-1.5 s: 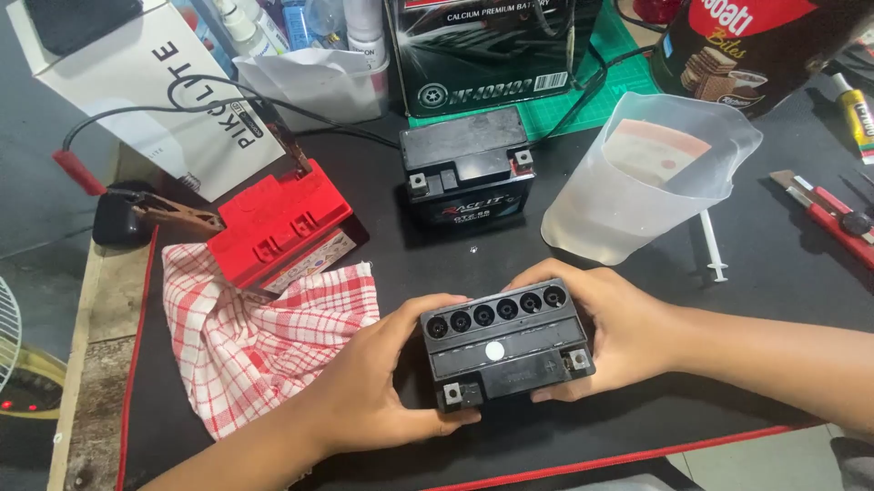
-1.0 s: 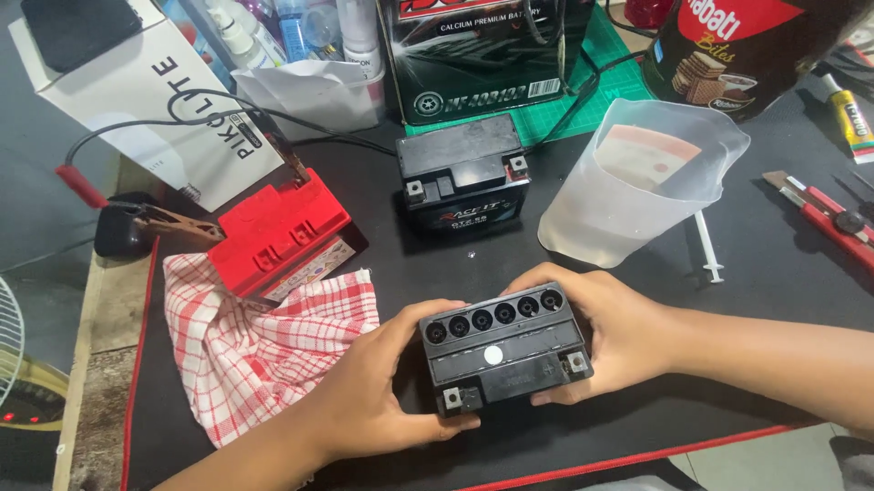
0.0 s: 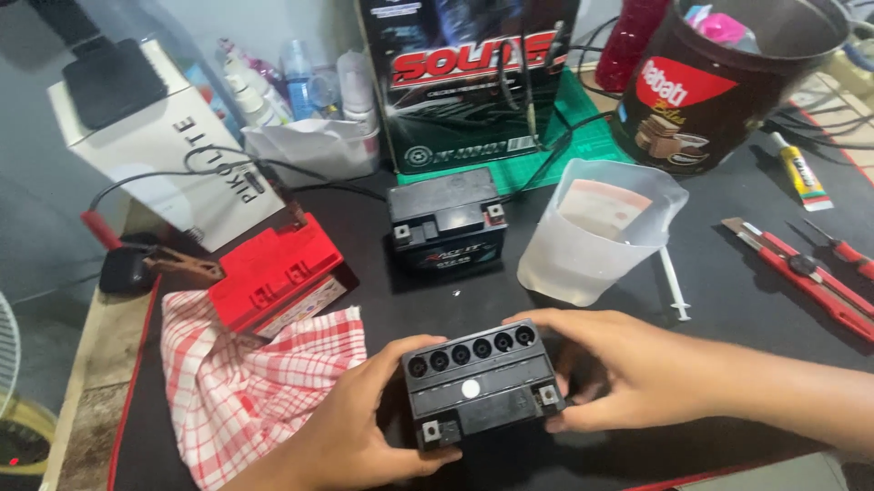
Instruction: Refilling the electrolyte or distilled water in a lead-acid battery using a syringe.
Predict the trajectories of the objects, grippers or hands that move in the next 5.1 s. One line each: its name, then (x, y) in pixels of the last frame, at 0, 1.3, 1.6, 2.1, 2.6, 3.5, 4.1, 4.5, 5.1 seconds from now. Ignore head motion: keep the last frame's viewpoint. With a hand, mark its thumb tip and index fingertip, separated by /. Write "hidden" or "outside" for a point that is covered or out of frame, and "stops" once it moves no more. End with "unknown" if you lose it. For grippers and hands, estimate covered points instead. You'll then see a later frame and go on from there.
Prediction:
small white plastic syringe: (671, 280) (644, 265) (642, 261) (658, 246) (739, 131) (696, 154) (652, 167) (628, 193) (631, 196)
left hand: (452, 461)/(443, 344) (447, 439)/(441, 337) (454, 444)/(442, 335) (458, 453)/(445, 335) (421, 444)/(426, 310) (670, 280)/(647, 209) (662, 178)/(651, 152) (646, 186)/(629, 177) (641, 197)/(630, 188)
right hand: (553, 428)/(499, 330) (642, 289)/(652, 281) (638, 284)/(641, 270) (668, 259)/(666, 257) (842, 154)/(807, 127) (704, 120)/(684, 120) (637, 150)/(649, 144) (634, 177)/(640, 178) (648, 183)/(634, 168)

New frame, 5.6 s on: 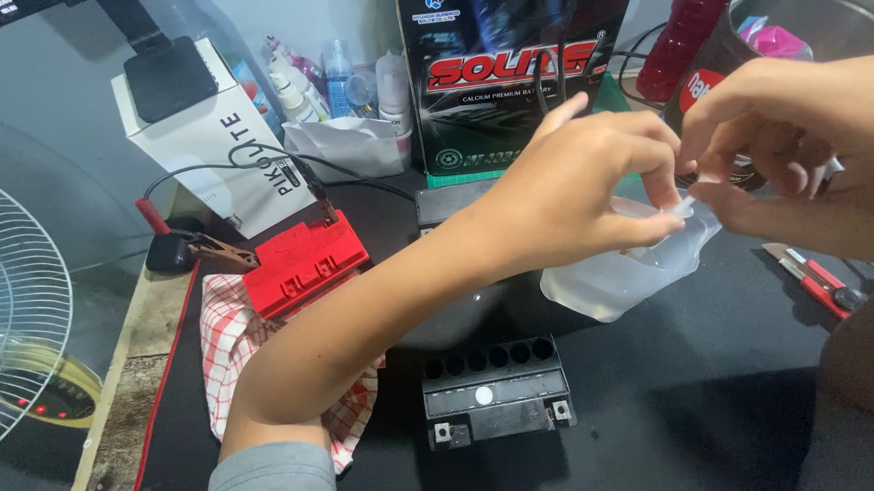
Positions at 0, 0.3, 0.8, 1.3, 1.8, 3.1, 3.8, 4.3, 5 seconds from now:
small white plastic syringe: (669, 218) (672, 232) (667, 226) (663, 230) (665, 232) (660, 211) (663, 200) (682, 194) (686, 221)
left hand: (675, 224)/(662, 214) (672, 245)/(655, 240) (667, 236)/(651, 232) (659, 238)/(644, 233) (662, 238)/(646, 235) (652, 227)/(641, 213) (637, 226)/(638, 210) (640, 220)/(631, 217) (646, 232)/(640, 227)
right hand: (705, 193)/(682, 161) (730, 174)/(720, 117) (731, 157)/(748, 135) (728, 176)/(733, 124) (719, 172)/(724, 116) (745, 123)/(747, 72) (749, 105)/(769, 68) (795, 105)/(798, 96) (787, 189)/(691, 156)

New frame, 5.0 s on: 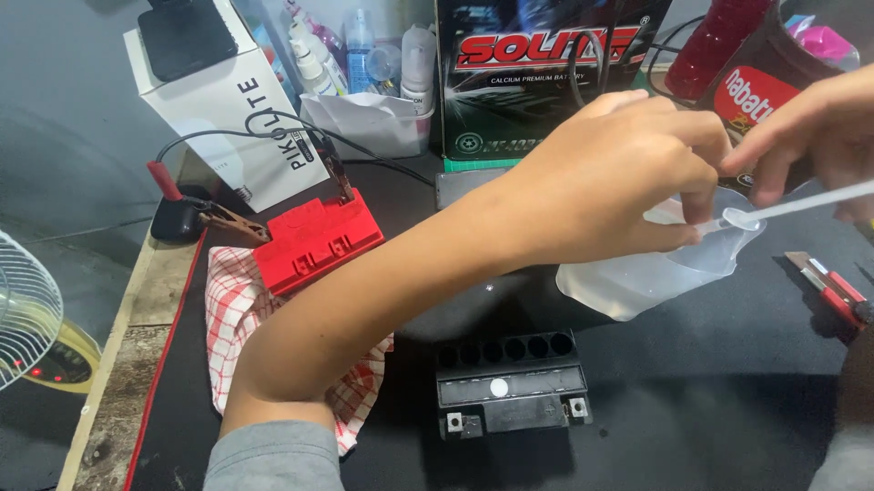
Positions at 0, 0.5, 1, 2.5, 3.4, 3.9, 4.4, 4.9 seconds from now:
small white plastic syringe: (724, 224) (721, 228) (724, 239) (599, 258) (431, 307) (427, 314) (400, 330) (398, 328)
left hand: (690, 232)/(684, 226) (696, 244)/(685, 229) (695, 250)/(694, 231) (458, 455)/(474, 336) (454, 447)/(465, 338) (453, 448)/(464, 336) stops
right hand: (830, 197)/(729, 157) (840, 218)/(715, 194) (838, 242)/(705, 212) (701, 198)/(638, 226) (457, 188)/(473, 311) (440, 201)/(463, 321) (394, 249)/(439, 341) (396, 247)/(432, 334)

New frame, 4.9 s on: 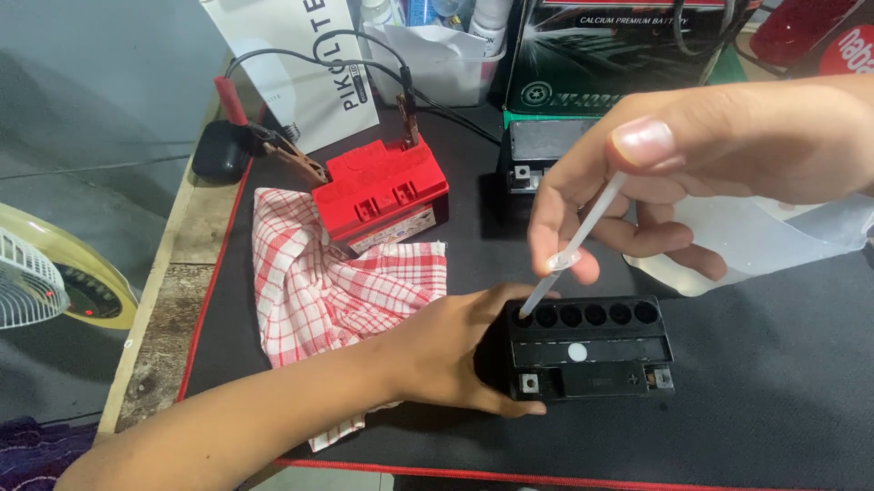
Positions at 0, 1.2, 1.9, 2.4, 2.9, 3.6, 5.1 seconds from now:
small white plastic syringe: (553, 276) (554, 286) (557, 297) (554, 296) (552, 298) (551, 298) (546, 305)
right hand: (626, 163)/(559, 289) (624, 198)/(561, 299) (635, 225)/(560, 306) (599, 229)/(554, 302) (603, 238)/(552, 307) (592, 258)/(559, 305) (571, 284)/(564, 317)

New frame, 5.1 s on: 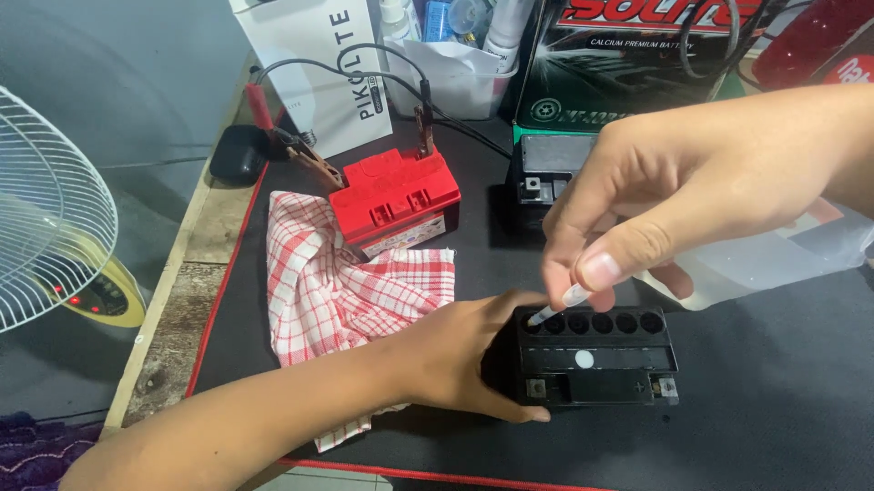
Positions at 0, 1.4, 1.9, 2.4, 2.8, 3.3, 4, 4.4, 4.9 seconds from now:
small white plastic syringe: (557, 307) (556, 307) (779, 193) outside outside outside outside outside outside
left hand: (535, 419)/(555, 302) (537, 418)/(556, 304) (546, 416)/(567, 298) (808, 289)/(822, 138) outside outside (871, 372)/outside (830, 354)/outside (830, 362)/outside

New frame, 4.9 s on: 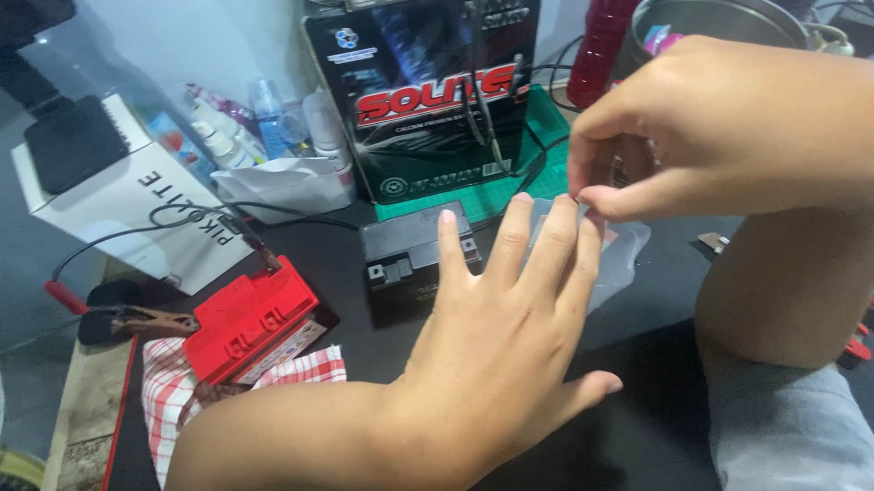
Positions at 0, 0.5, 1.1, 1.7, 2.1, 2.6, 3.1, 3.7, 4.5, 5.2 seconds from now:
small white plastic syringe: (582, 211) (572, 213) (561, 215) (564, 214) (563, 215) (559, 212) stops
left hand: (614, 385)/(589, 222) (610, 361)/(568, 231) (618, 371)/(557, 265) (612, 376)/(561, 263) (610, 375)/(559, 265) (586, 373)/(543, 260) (564, 360)/(539, 255) (565, 364)/(543, 256) (566, 365)/(540, 260) (573, 370)/(542, 263)
right hand: (596, 209)/(604, 212) (580, 206)/(564, 176) (584, 172)/(563, 124) (587, 171)/(558, 125) (580, 170)/(559, 124) (568, 166)/(559, 117) (566, 167)/(550, 114) (567, 164)/(552, 121) (567, 166)/(543, 122) (563, 165)/(541, 123)

